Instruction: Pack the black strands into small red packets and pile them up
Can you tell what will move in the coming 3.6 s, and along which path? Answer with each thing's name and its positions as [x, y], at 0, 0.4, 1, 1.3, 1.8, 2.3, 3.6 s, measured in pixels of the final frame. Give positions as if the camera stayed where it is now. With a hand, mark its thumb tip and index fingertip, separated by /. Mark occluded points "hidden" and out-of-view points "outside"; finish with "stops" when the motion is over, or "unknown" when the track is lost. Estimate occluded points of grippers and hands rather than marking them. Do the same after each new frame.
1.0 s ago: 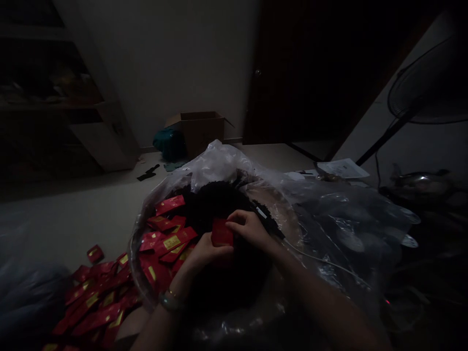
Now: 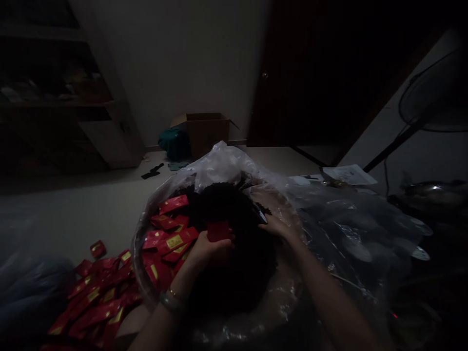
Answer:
small red packet: [219, 235] [223, 237] [228, 246] [228, 247] [228, 246] [228, 247] [220, 249]
black corded handheld heat sealer: [263, 215] [253, 220] [233, 229] [233, 228] [235, 229] [235, 229] [251, 221]
left hand: [233, 242]/[230, 232] [237, 246]/[232, 238] [240, 257]/[238, 241] [240, 262]/[233, 253] [240, 257]/[236, 248] [242, 259]/[236, 250] [226, 231]/[223, 229]

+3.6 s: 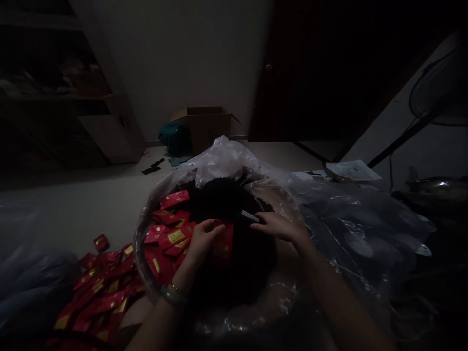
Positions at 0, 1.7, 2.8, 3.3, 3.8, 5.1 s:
small red packet: hidden hidden [222, 232] [233, 228] [230, 234] [217, 228]
black corded handheld heat sealer: [252, 216] [265, 215] stops
right hand: [250, 226]/[250, 222] [227, 234]/[221, 214] [226, 236]/[225, 238] [230, 221]/[230, 234] [228, 224]/[218, 241] [241, 264]/[226, 240]

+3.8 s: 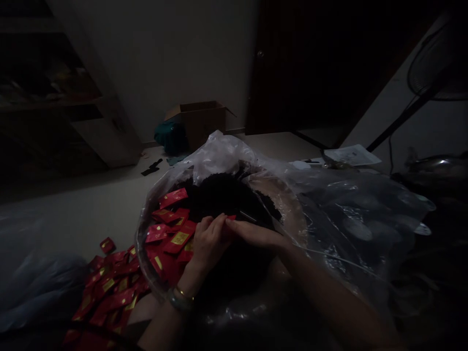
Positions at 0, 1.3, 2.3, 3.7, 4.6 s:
small red packet: [228, 228] [216, 224] [221, 228] [223, 229] [230, 230]
left hand: [226, 233]/[226, 218] [219, 227]/[213, 212] [223, 232]/[220, 214] [228, 233]/[219, 214] [241, 248]/[234, 231]
right hand: [223, 219]/[217, 236] [242, 257]/[226, 234] [234, 220]/[227, 203] [225, 239]/[222, 230] [234, 221]/[230, 225]

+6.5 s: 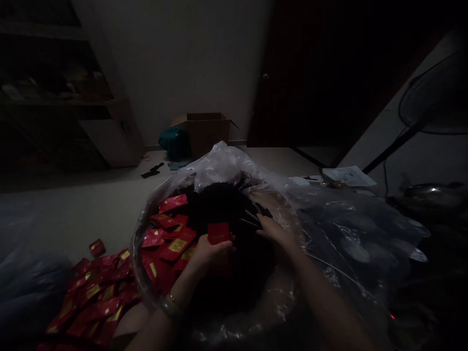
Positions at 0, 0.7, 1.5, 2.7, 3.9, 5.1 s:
small red packet: [219, 237] [225, 247] [226, 247] [226, 246] [224, 258] hidden
black corded handheld heat sealer: [254, 215] [231, 235] [234, 230] [234, 230] [253, 218] [253, 218]
left hand: [235, 243]/[231, 236] [240, 255]/[237, 242] [240, 256]/[235, 250] [240, 251]/[235, 246] [223, 231]/[224, 238] [181, 238]/[182, 235]
right hand: [255, 232]/[252, 219] [235, 241]/[227, 237] [236, 237]/[230, 232] [236, 236]/[231, 233] [226, 233]/[228, 237] [239, 223]/[233, 219]

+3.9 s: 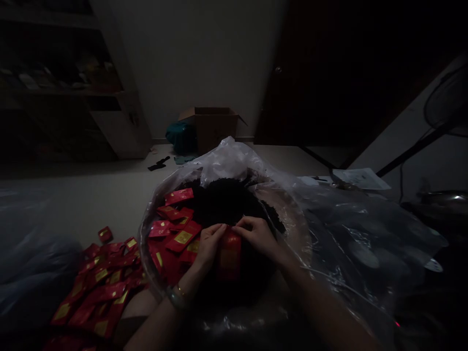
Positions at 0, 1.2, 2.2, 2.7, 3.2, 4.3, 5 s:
small red packet: hidden [194, 240] [227, 241] [231, 226] [230, 234] [220, 226] [219, 225]
left hand: [229, 226]/[229, 233] [186, 230]/[188, 227] [225, 231]/[226, 224] [231, 234]/[228, 218] [231, 237]/[234, 224] [224, 228]/[217, 215] [222, 227]/[216, 215]
right hand: [231, 228]/[233, 232] [247, 218]/[240, 215] [237, 222]/[236, 224] [236, 226]/[233, 228] [228, 230]/[223, 234] [243, 239]/[240, 227] [240, 251]/[229, 232]

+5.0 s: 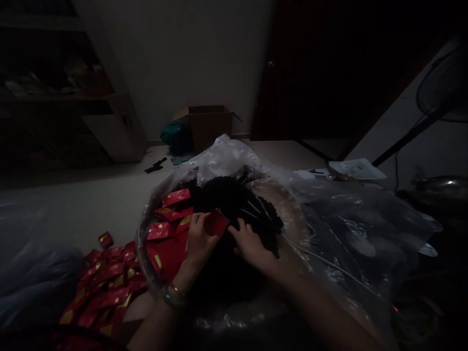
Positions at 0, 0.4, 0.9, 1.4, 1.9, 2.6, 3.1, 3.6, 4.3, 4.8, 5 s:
small red packet: [216, 224] [220, 226] [224, 231] [226, 235] [226, 239] [232, 239] [230, 241] [227, 237] [223, 233] [225, 238] [224, 234]
left hand: [219, 226]/[213, 215] [223, 229]/[214, 206] [225, 234]/[225, 221] [221, 241]/[228, 232] [222, 228]/[224, 229] [232, 238]/[231, 236] [224, 232]/[226, 233] [229, 253]/[225, 219] [226, 242]/[226, 229] [237, 248]/[233, 238] [236, 243]/[233, 232]
right hand: [239, 248]/[227, 230] [239, 233]/[231, 223] [242, 213]/[241, 203] [232, 219]/[233, 208] [233, 221]/[230, 219] [238, 228]/[229, 221] [227, 249]/[225, 238] [231, 235]/[224, 237] [227, 245]/[222, 242] [236, 234]/[228, 236] [245, 221]/[238, 221]

